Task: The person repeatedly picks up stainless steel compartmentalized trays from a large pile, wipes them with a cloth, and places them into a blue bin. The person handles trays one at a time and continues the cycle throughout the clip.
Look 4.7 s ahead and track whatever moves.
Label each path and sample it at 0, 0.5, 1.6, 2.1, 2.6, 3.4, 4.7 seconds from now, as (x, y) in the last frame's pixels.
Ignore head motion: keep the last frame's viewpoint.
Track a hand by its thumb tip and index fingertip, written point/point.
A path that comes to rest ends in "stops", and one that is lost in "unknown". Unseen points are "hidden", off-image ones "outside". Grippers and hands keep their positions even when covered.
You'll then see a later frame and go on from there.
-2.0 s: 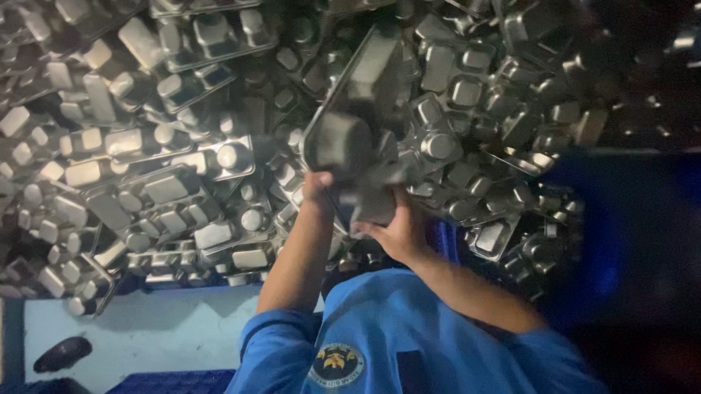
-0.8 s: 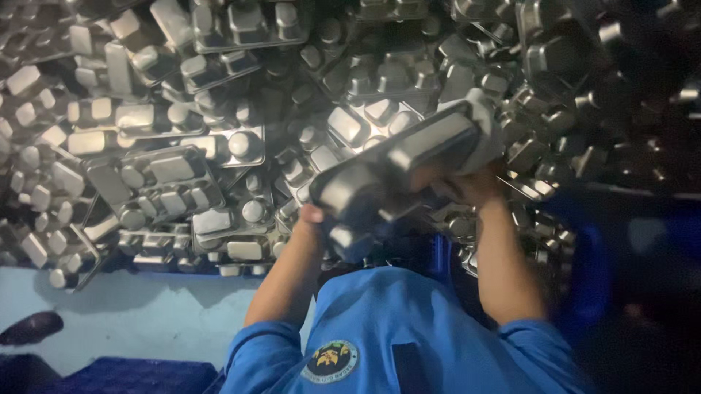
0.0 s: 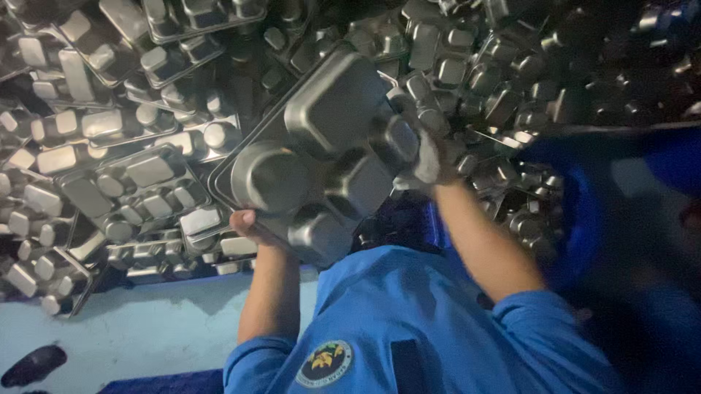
steel compartment tray: (315, 153) (359, 124) (363, 128) (348, 129) (361, 100) (399, 135) (378, 139)
gray wiping cloth: (422, 159) (426, 185) (391, 141) (378, 138) (390, 147) (449, 83) (372, 158)
left hand: (268, 233)/(282, 160) (376, 216)/(398, 157) (332, 175)/(329, 151) (318, 189)/(316, 160) (348, 154)/(333, 125) (354, 209)/(353, 155) (367, 195)/(349, 157)
right hand: (428, 107)/(403, 94) (396, 169)/(386, 152) (383, 157)/(381, 150) (379, 138)/(383, 130) (347, 225)/(361, 170) (404, 136)/(433, 93) (341, 214)/(338, 164)

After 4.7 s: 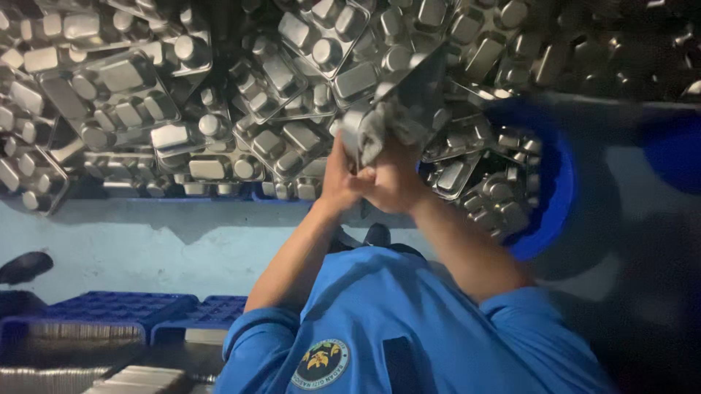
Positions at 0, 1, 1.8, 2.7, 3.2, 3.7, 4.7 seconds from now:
steel compartment tray: (394, 104) (181, 201) outside outside hidden hidden hidden
gray wiping cloth: (386, 126) (274, 203) outside (210, 242) (318, 174) (360, 167) (385, 85)
left hand: (374, 166)/(359, 120) (181, 288)/(187, 256) outside (245, 264)/(178, 247) (310, 199)/(302, 174) (364, 170)/(374, 176) (375, 12)/outside
right hand: (344, 184)/(347, 127) (269, 234)/(265, 235) outside (227, 229)/(222, 234) (331, 165)/(315, 158) (369, 190)/(366, 171) (405, 81)/(392, 78)

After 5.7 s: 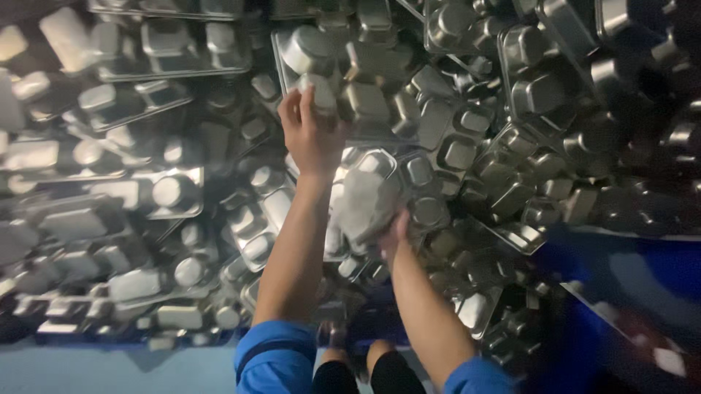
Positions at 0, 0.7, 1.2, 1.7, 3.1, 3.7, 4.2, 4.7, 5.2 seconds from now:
steel compartment tray: (350, 79) (351, 215) (350, 233) (385, 267) (388, 244) (450, 325) outside (455, 295) (471, 279)
gray wiping cloth: (367, 202) (365, 218) (361, 243) (382, 328) (428, 322) (560, 330) (538, 369) (484, 351) (470, 360)
left hand: (336, 120)/(313, 92) (232, 244)/(264, 225) (281, 266)/(311, 268) (298, 278)/(327, 271) (285, 248)/(319, 229) (336, 311)/(350, 312) outside (331, 309)/(371, 287) outside/(410, 355)
right hand: (400, 195)/(381, 193) (488, 205)/(465, 188) (319, 323)/(351, 270) (362, 358)/(377, 326) (424, 328)/(431, 303) (562, 382)/(555, 345) (509, 389)/(527, 362) (488, 347)/(479, 328) (508, 326)/(467, 294)

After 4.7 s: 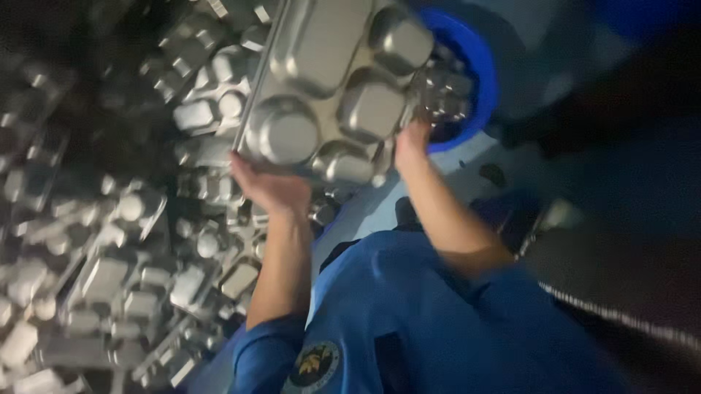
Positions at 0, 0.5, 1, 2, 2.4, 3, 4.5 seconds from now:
steel compartment tray: (334, 82) (283, 45) (201, 51) (196, 116) (196, 138) (230, 147) (175, 125)
gray wiping cloth: (414, 109) (359, 104) (307, 112) (244, 72) (260, 137) (263, 116) (255, 176)
left hand: (229, 157)/(252, 124) (340, 148)/(315, 138) (194, 173)/(190, 126) (210, 210)/(205, 179) (206, 214)/(201, 183) (222, 213)/(225, 187) (187, 222)/(186, 186)
right hand: (411, 103)/(399, 99) (353, 52)/(317, 64) (287, 75)/(287, 59) (249, 113)/(236, 64) (265, 143)/(258, 123) (286, 111)/(253, 106) (268, 199)/(255, 191)

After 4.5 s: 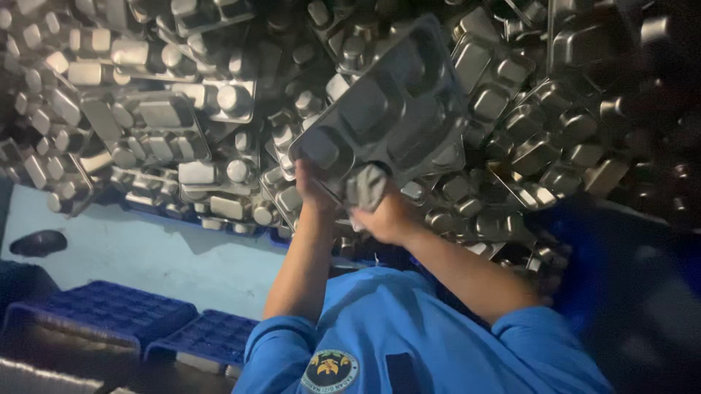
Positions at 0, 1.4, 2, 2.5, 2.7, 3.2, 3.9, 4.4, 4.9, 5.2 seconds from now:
steel compartment tray: (381, 118) (417, 130) (405, 134) (286, 171) (190, 193) outside outside outside hidden hidden
gray wiping cloth: (367, 188) (433, 168) (425, 161) (322, 237) (333, 193) (153, 254) outside (109, 299) (359, 196) (381, 180)
left hand: (297, 163)/(320, 137) (330, 149)/(352, 126) (337, 153)/(346, 129) (244, 209)/(250, 183) (174, 262)/(182, 233) outside outside (124, 311)/(62, 318) (319, 193)/(322, 186) (333, 174)/(328, 173)
right hand: (356, 211)/(354, 195) (422, 180)/(436, 157) (416, 174)/(422, 159) (321, 252)/(318, 239) (320, 199)/(325, 189) (148, 274)/(146, 252) outside (127, 282)/(115, 272) (395, 169)/(393, 162) (429, 170)/(434, 166)

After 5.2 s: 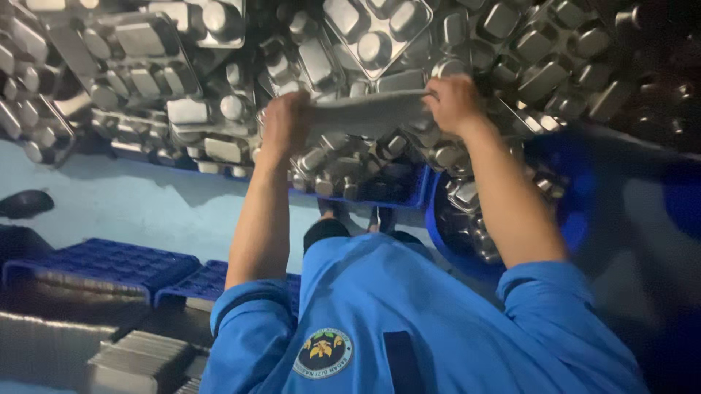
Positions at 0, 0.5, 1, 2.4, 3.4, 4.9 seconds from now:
steel compartment tray: hidden hidden outside (410, 117) (398, 69) (432, 98)
gray wiping cloth: (367, 113) (402, 75) (394, 85) (387, 127) (387, 149) (541, 126)
left hand: (310, 108)/(304, 106) (401, 83)/(400, 81) outside (371, 153)/(395, 114) (360, 123)/(379, 96) (367, 137)/(420, 74)
right hand: (423, 97)/(428, 92) (413, 72)/(409, 73) (416, 84)/(411, 81) (389, 173)/(382, 118) (378, 176)/(385, 148) (532, 145)/(531, 118)

